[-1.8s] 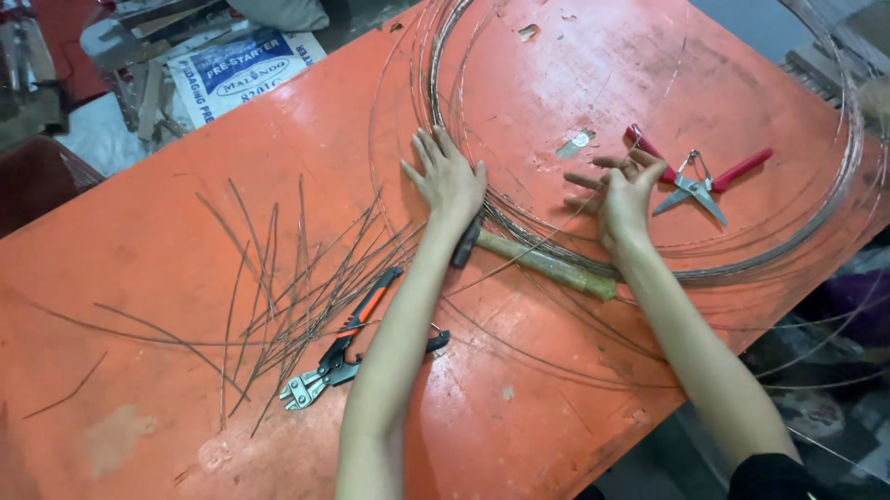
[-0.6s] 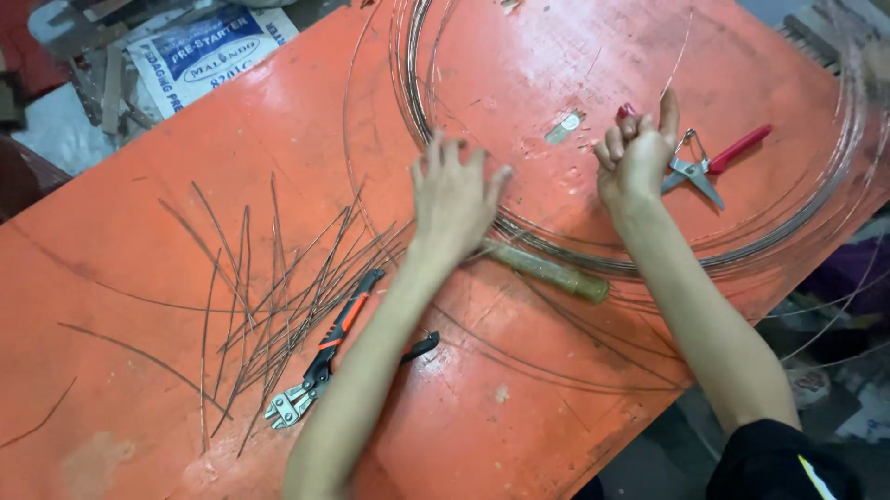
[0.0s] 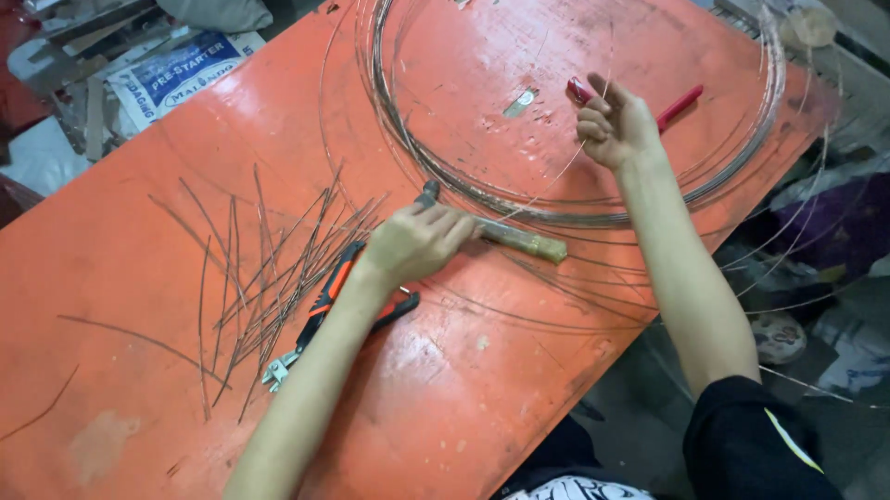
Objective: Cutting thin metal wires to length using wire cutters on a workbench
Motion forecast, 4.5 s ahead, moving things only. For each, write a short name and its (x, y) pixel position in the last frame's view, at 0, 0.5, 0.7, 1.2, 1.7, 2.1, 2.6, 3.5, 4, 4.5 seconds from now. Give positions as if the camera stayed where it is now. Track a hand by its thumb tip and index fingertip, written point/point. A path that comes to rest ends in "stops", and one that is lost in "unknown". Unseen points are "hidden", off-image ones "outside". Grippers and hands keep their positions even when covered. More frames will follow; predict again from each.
wooden-handled hammer: (489, 229) (461, 246) (466, 248) (476, 223) (478, 215) (480, 214) (479, 220) (496, 231) (495, 231) (485, 220)
long thin wire strand: (512, 212) (527, 210) (518, 220) (493, 238) (499, 231) (491, 235) (516, 225) (497, 195) (496, 199) (481, 205)
large coil of wire: (570, 69) (570, 69) (570, 69) (575, 76) (579, 78) (580, 74) (577, 91) stops
left hand: (474, 226)/(460, 235) (519, 340)/(548, 258) (528, 370)/(575, 281) (562, 283)/(545, 206) (565, 270)/(541, 207) (564, 296)/(545, 218) (561, 296)/(563, 253) (498, 201)/(490, 199) (496, 199)/(488, 200) (473, 209)/(475, 205)
right hand: (603, 77)/(597, 79) (603, 98)/(593, 100) (598, 96)/(590, 98) (599, 134)/(590, 134) (603, 147)/(596, 152) (578, 140)/(571, 140) (580, 140)/(584, 125) (540, 205)/(538, 190) (561, 180)/(565, 179) (489, 239)/(496, 213)

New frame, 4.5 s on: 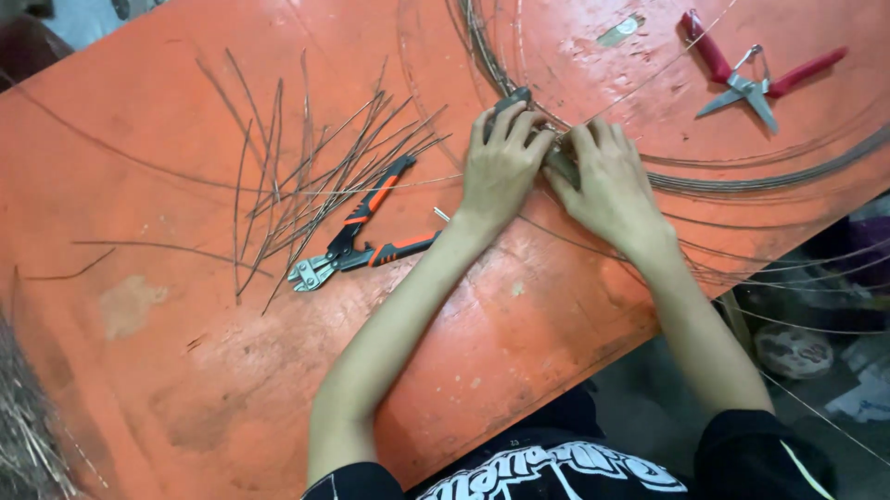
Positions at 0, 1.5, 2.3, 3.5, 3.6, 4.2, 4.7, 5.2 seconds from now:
orange and black bolt cutters: (345, 253) (691, 110) (725, 97) (696, 123) (701, 120) (669, 102) (651, 106) (651, 106)
long thin wire strand: (556, 136) (532, 109) (533, 120) (488, 157) (486, 160) (482, 156) (548, 156) (465, 199)
left hand: (546, 139)/(549, 135) (522, 126)/(547, 109) (549, 116)/(559, 112) (549, 124)/(554, 107) (548, 122)/(555, 104) (555, 114)/(559, 106) (529, 157)/(535, 165) (436, 201)/(440, 201)
right hand: (554, 177)/(569, 149) (729, 172)/(718, 138) (757, 157)/(755, 155) (701, 177)/(709, 186) (710, 172)/(713, 179) (651, 146)/(721, 103) (570, 153)/(559, 144) (476, 200)/(494, 196)

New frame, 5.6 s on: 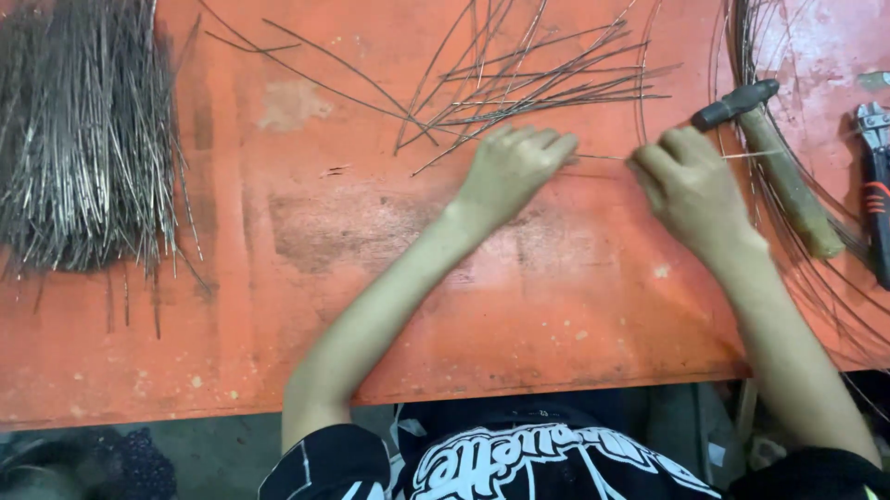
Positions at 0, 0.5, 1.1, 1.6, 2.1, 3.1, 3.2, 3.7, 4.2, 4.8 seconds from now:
long thin wire strand: (601, 157) (562, 162) (566, 186) (588, 208) (557, 215) (550, 208) (549, 208) (570, 218) (561, 219) (535, 216)
left hand: (573, 154)/(562, 151) (503, 160)/(498, 162) (511, 184)/(501, 171) (470, 171)/(466, 167) (379, 118)/(367, 127) (369, 87)/(358, 107) (367, 93)/(361, 113) (456, 173)/(427, 84) (460, 196)/(435, 100) (461, 191)/(430, 93)
right hand: (629, 160)/(644, 162) (620, 174)/(633, 167) (615, 202)/(616, 197) (620, 219)/(610, 216) (553, 221)/(567, 232) (511, 199)/(511, 201) (513, 197)/(521, 204) (481, 199)/(469, 189) (460, 205)/(458, 191) (515, 221)/(513, 202)

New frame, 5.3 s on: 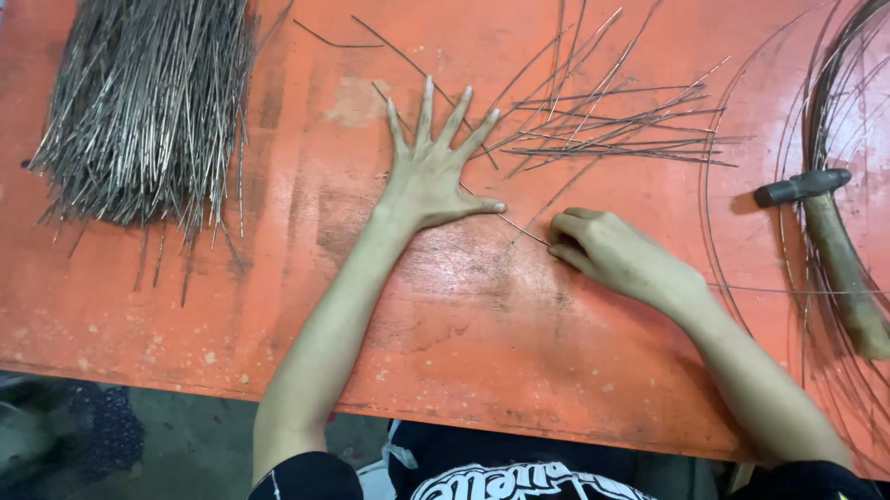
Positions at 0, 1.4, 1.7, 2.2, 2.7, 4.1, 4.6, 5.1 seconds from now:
orange and black bolt cutters: outside outside outside outside outside outside (709, 252) (618, 202)
long thin wire strand: (584, 258) (607, 243) (606, 246) (596, 234) (635, 243) (813, 244) (591, 236) (586, 259)
left hand: (507, 213)/(496, 111) (463, 155)/(438, 109) (510, 202)/(508, 188) (501, 177)/(494, 172) (565, 196)/(559, 197) (787, 223)/(778, 227) (529, 185)/(533, 199) (498, 177)/(501, 192)
right hand: (550, 248)/(563, 249) (544, 206)/(545, 206) (534, 209)/(535, 205) (626, 215)/(637, 190) outside outside (751, 269)/(761, 219) (714, 218)/(688, 177)

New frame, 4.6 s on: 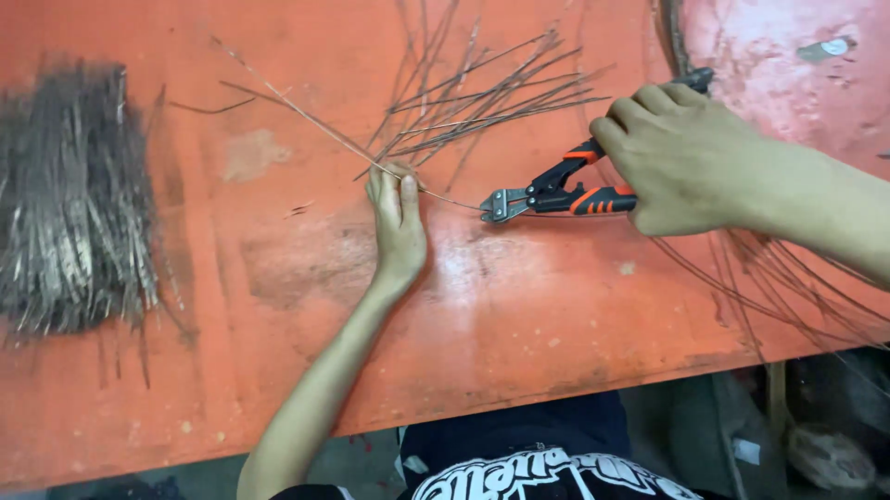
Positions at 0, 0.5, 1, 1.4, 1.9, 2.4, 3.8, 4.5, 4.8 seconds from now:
orange and black bolt cutters: (556, 194) (473, 172) (451, 202) (436, 222) (419, 215) (458, 160) (480, 192) (472, 187) (486, 168)
long thin wire strand: (480, 208) (480, 231) (482, 255) (481, 277) (470, 300) (508, 300) (244, 354) (258, 353) (249, 351)
left hand: (404, 178)/(418, 189) (374, 179)/(387, 192) (362, 180)/(368, 183) (354, 178)/(359, 174) (319, 173)/(333, 164) (457, 206)/(422, 192) (389, 156)/(393, 170) (393, 156)/(386, 175) (380, 156)/(368, 167)
right hand: (626, 195)/(621, 147) (574, 159)/(548, 127) (528, 195)/(515, 170) (496, 230)/(496, 203) (472, 232)/(472, 202) (515, 194)/(522, 178) (530, 247)/(501, 233) (520, 236)/(522, 230) (537, 211)/(543, 187)

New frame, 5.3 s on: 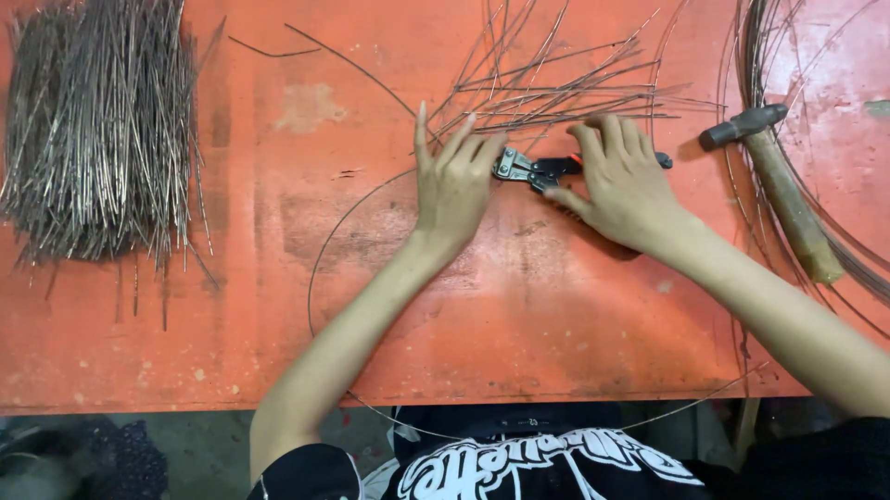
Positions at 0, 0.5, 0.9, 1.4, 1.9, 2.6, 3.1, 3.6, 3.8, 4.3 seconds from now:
long thin wire strand: (310, 292) (314, 295) (278, 156) (327, 237) (388, 242) (417, 210) (409, 211) stops
left hand: (492, 147)/(503, 136) (442, 132)/(433, 143) (429, 137)/(386, 145) (465, 123)/(439, 139) (432, 176)/(454, 140) (437, 192)/(463, 150) (447, 176)/(465, 154) (423, 194)/(464, 143) (425, 185)/(463, 137) (427, 185)/(467, 141)
right hand: (552, 194)/(573, 131) (522, 177)/(541, 188) (546, 157)/(578, 168) (507, 119)/(512, 80) (499, 83)/(518, 48) (457, 145)/(483, 37) (473, 132)/(524, 101) (485, 120)/(517, 20) (486, 120)/(518, 21) (483, 122)/(515, 38)

